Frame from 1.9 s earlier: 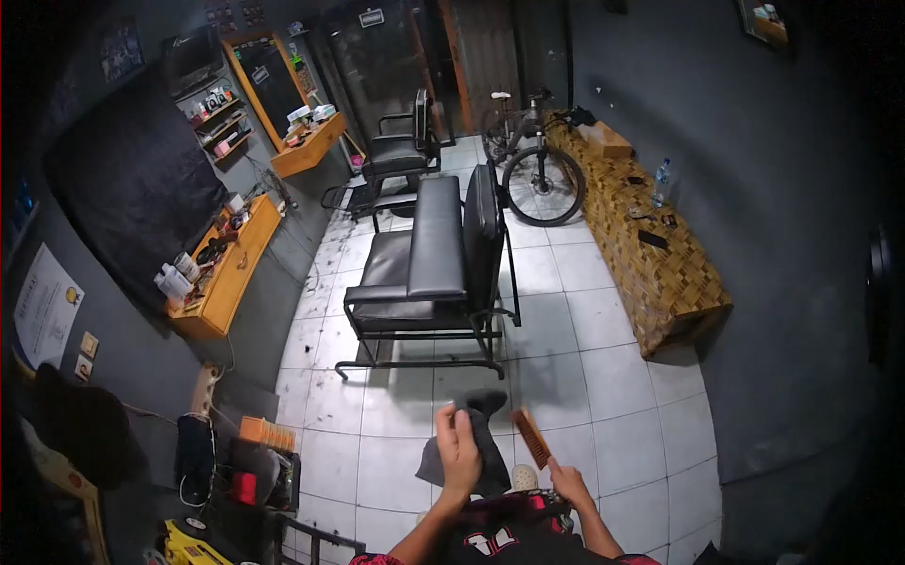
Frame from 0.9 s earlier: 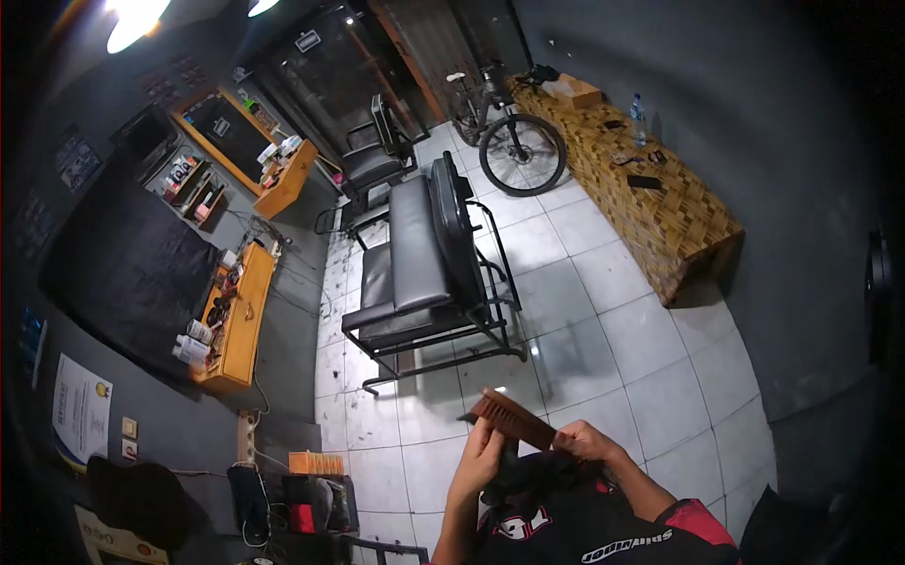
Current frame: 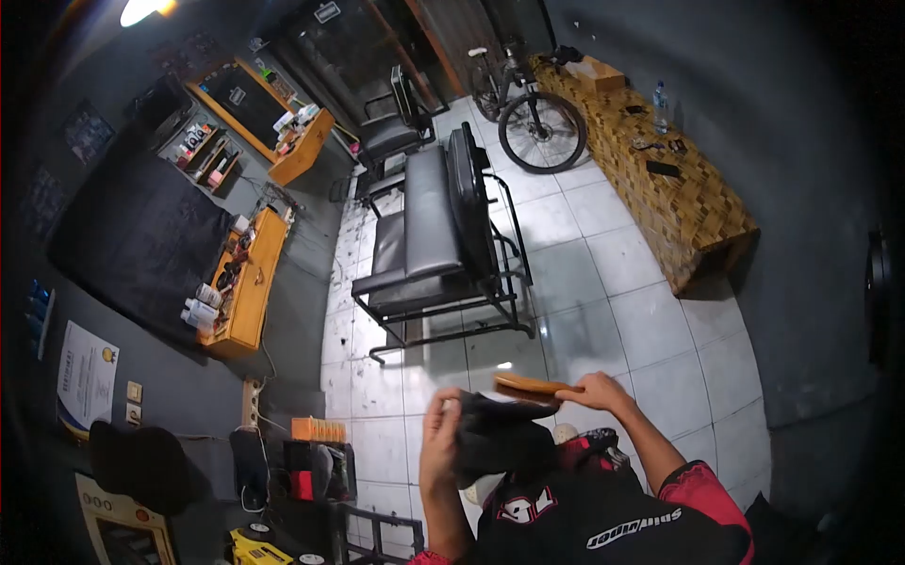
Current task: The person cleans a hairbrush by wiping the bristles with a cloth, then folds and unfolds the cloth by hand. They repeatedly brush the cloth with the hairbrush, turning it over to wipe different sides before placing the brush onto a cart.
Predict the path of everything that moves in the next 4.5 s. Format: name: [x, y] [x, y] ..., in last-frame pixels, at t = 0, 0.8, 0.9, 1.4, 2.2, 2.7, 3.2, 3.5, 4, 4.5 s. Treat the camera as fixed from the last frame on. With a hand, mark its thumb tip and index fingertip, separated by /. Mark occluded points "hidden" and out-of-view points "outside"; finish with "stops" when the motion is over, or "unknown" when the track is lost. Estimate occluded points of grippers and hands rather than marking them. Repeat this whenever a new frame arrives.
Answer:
wooden brush: [534, 387] [529, 384] [547, 389] [496, 392] [522, 395] [516, 367] [521, 388] [528, 365] [559, 374] [629, 348]
dark gray towel: [502, 438] [500, 413] [498, 414] [480, 383] [446, 398] [504, 415] [543, 428] [524, 419] [516, 388] [512, 384]
left hand: [453, 404]/[459, 395] [446, 378]/[450, 369] [441, 381]/[445, 372] [430, 382]/[430, 373] [420, 401]/[422, 398] [533, 422]/[531, 404] [505, 430]/[505, 422] [476, 423]/[479, 416] [495, 440]/[501, 430] [452, 408]/[445, 394]
right hand: [561, 396]/[577, 397] [553, 398]/[567, 409] [567, 398]/[584, 409] [531, 417]/[540, 434] [552, 409]/[563, 419] [539, 422]/[551, 410] [567, 420]/[574, 408] [582, 390]/[579, 387] [591, 404]/[590, 399] [588, 364]/[580, 354]

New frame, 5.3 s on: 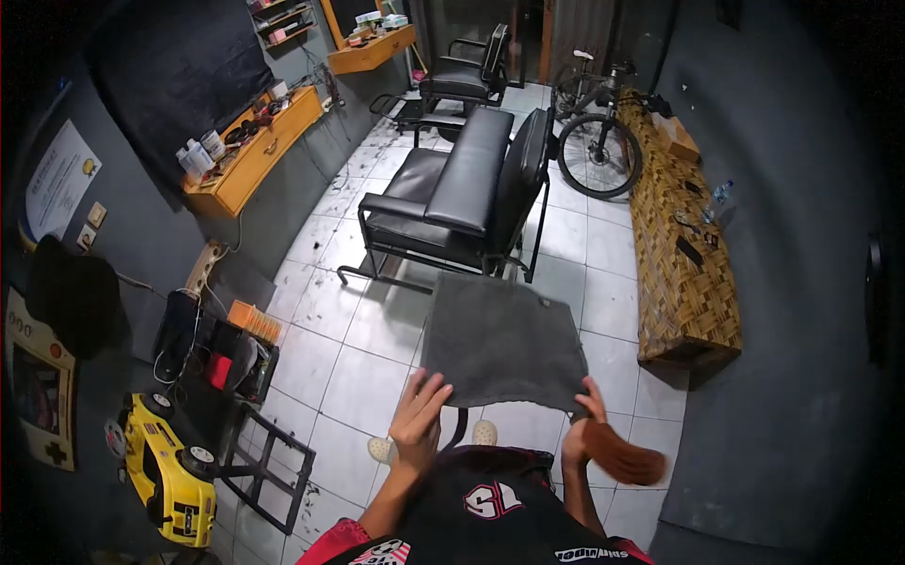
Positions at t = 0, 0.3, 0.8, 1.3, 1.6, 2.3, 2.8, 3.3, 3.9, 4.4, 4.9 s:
wooden brush: [622, 455] [519, 408] [577, 447] [577, 372] [533, 382] [561, 370] [519, 357] [535, 361] [534, 379] [547, 415] [574, 434]
dark gray towel: [503, 343] [484, 446] [499, 358] [503, 396] [479, 363] [498, 413] [493, 414] [505, 410] [508, 405] [512, 393] [495, 408]
left hand: [434, 399]/[446, 385] [424, 440]/[438, 430] [432, 405]/[449, 393] [436, 398]/[449, 380] [429, 424]/[446, 412] [437, 398]/[435, 389] [499, 421]/[494, 411] [510, 426]/[512, 411] [490, 411]/[491, 400] [492, 412]/[494, 398] [480, 409]/[490, 400]
right hand: [580, 409]/[575, 401] [553, 444]/[545, 438] [574, 408]/[566, 399] [563, 402]/[556, 398] [553, 422]/[547, 412] [546, 426]/[573, 389] [510, 421]/[515, 404] [516, 415]/[519, 412] [531, 407]/[524, 395] [534, 417]/[539, 417] [525, 424]/[519, 401]

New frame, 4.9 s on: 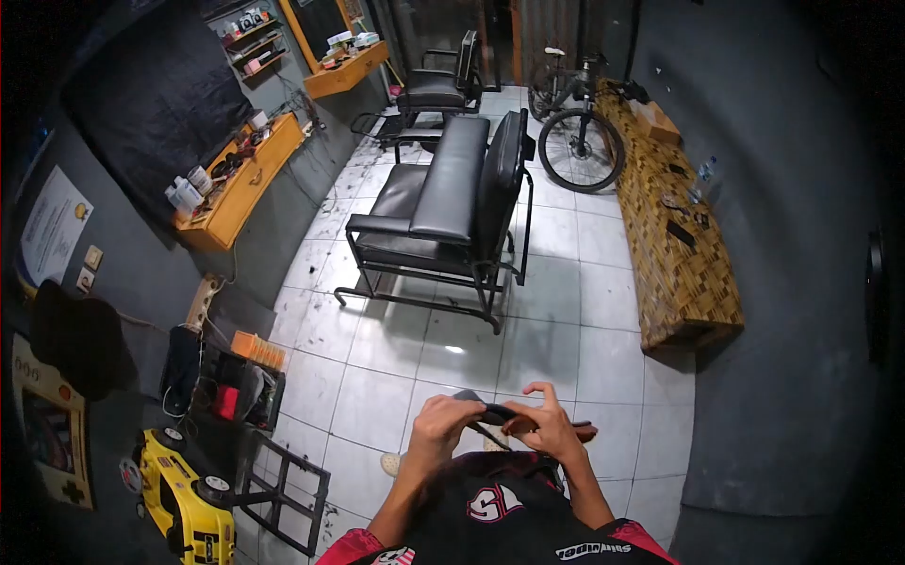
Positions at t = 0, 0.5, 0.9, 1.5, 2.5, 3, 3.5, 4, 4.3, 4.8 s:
wooden brush: [573, 431] [564, 430] [575, 401] [540, 433] [588, 423] [557, 420] [552, 413] [566, 412] [557, 400] [564, 387]
left hand: [472, 415]/[481, 404] [445, 410]/[445, 400] [440, 388]/[434, 373] [457, 431]/[460, 421] [469, 432]/[461, 390] [454, 409]/[466, 405] [461, 418]/[453, 397] [459, 419]/[458, 398] [450, 400]/[449, 383] [472, 390]/[482, 388]
right hand: [523, 425]/[514, 403] [510, 437]/[500, 424] [527, 395]/[523, 380] [536, 428]/[528, 417] [547, 411]/[553, 408] [529, 430]/[530, 411] [523, 407]/[527, 394] [536, 407]/[527, 381] [529, 393]/[533, 382] [536, 374]/[550, 355]

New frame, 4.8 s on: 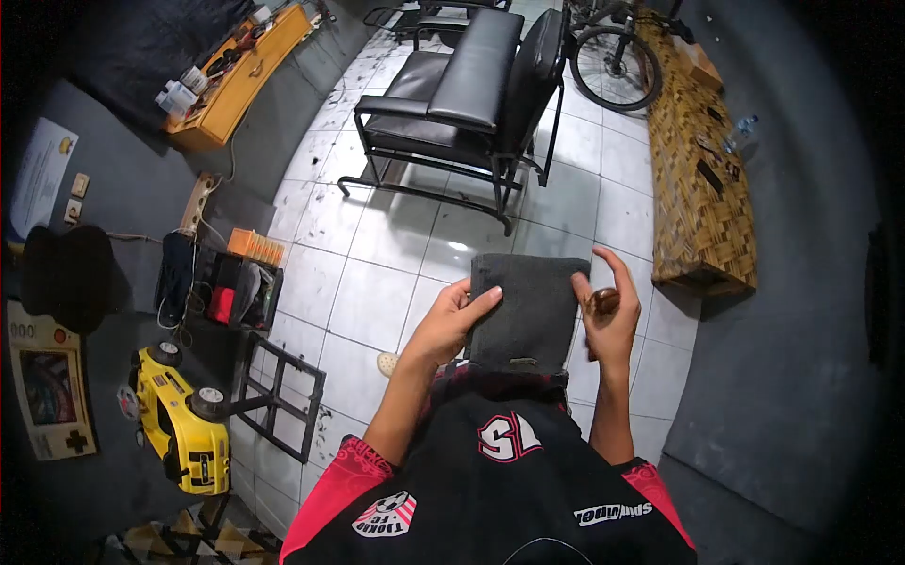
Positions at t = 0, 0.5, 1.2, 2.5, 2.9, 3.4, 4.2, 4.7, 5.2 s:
wooden brush: [604, 302] [555, 337] [529, 352] [624, 334] [625, 335] [620, 334] [612, 316] [633, 288] [626, 289]
dark gray towel: [526, 311] [524, 268] [509, 291] [477, 324] [485, 334] [488, 325] [473, 312] [494, 316] [501, 295]
left hand: [498, 291]/[508, 289] [499, 285]/[511, 274] [465, 297]/[500, 284] [362, 303]/[362, 299] [361, 305]/[360, 306] [359, 295]/[360, 296] [342, 287]/[339, 271] [386, 279]/[402, 281] [383, 274]/[390, 277]
right hand: [574, 281]/[592, 261] [514, 330]/[541, 294] [492, 352]/[511, 313] [587, 323]/[587, 318] [585, 328]/[600, 324] [576, 331]/[593, 325] [585, 293]/[592, 285] [600, 279]/[598, 273] [613, 265]/[622, 258]

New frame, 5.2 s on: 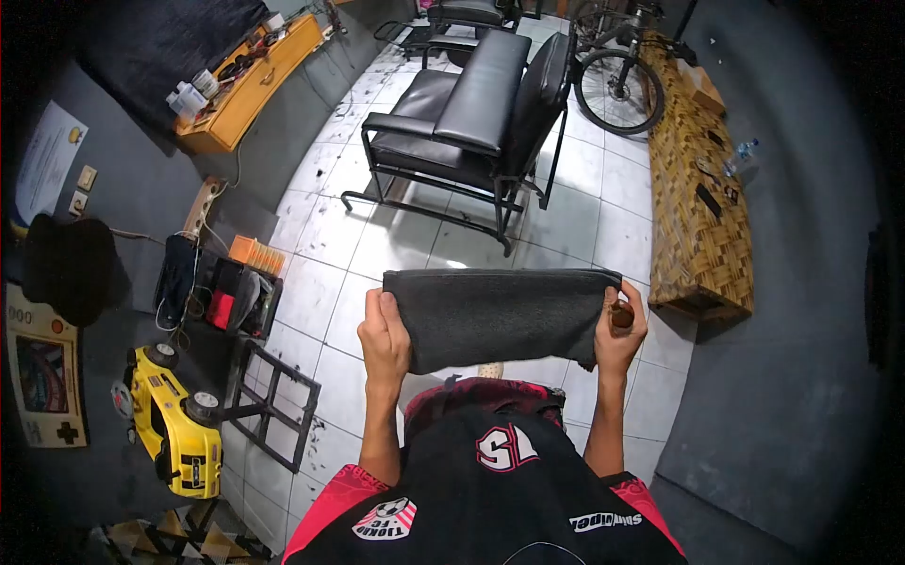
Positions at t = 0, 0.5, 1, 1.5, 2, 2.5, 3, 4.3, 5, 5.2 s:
wooden brush: [621, 315] [564, 322] [496, 334] [372, 357] [273, 367] [209, 347] [178, 336] [162, 257] [186, 239] [210, 247]
dark gray towel: [499, 318] [500, 337] [470, 332] [347, 342] [253, 345] [201, 349] [174, 327] [150, 283] [181, 259] [199, 262]
left hand: [387, 294]/[393, 296] [462, 306]/[459, 308] [456, 315]/[457, 316] [333, 339]/[347, 342] [249, 343]/[260, 338] [199, 347]/[207, 339] [175, 332]/[182, 331] [134, 297]/[147, 283] [179, 271]/[187, 272] [192, 265]/[200, 266]
right hand: [609, 291]/[618, 285] [542, 301]/[552, 291] [470, 320]/[476, 305] [346, 362]/[341, 337] [263, 371]/[250, 344] [204, 352]/[195, 335] [177, 337]/[168, 325] [153, 267]/[162, 268] [179, 244]/[188, 240] [203, 252]/[214, 244]

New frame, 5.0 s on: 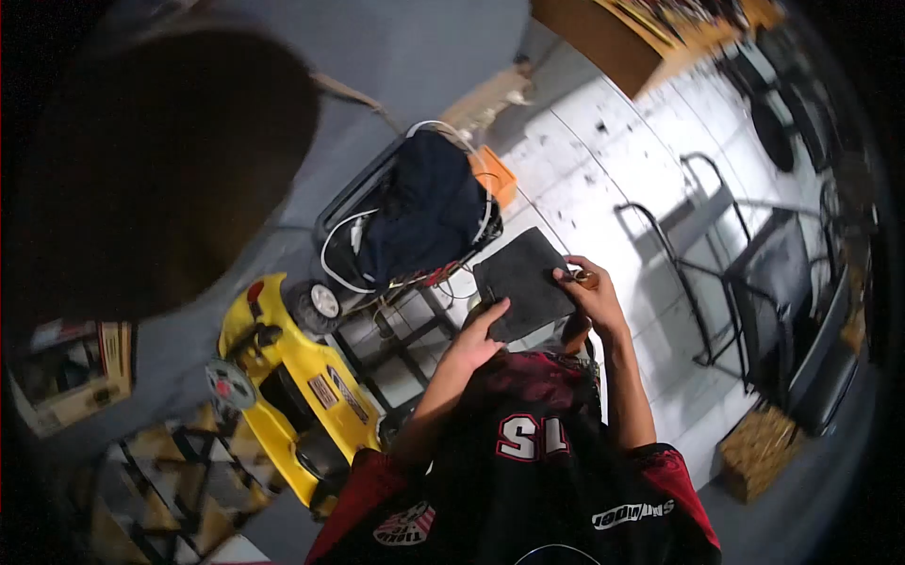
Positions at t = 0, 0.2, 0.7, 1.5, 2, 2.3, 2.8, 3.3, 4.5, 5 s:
wooden brush: [577, 282] [583, 297] [513, 244] [528, 249] [540, 269] [542, 251] [457, 260] [485, 249] [763, 421] [693, 431]
dark gray towel: [523, 284] [539, 292] [491, 230] [468, 220] hidden hidden hidden hidden hidden hidden
navy blue towel: [421, 209] [421, 209] [421, 209] [421, 209] [421, 209] [421, 209] [420, 207] [446, 271] [682, 443] [666, 443]
left hand: [502, 301]/[510, 298] [525, 291]/[528, 288] [468, 238]/[468, 233] [466, 244]/[456, 241] [529, 295]/[523, 283] [456, 264]/[435, 249] [374, 257]/[365, 252] [466, 400]/[463, 344] [677, 472]/[677, 464] [703, 459]/[683, 461]
right hand: [558, 281]/[562, 267] [570, 299]/[577, 276] [507, 246]/[508, 230] [493, 246]/[493, 224] [531, 277]/[540, 271] [542, 294]/[526, 272] [473, 319]/[462, 305] [480, 377]/[494, 342] [709, 466]/[720, 460] [693, 466]/[678, 470]

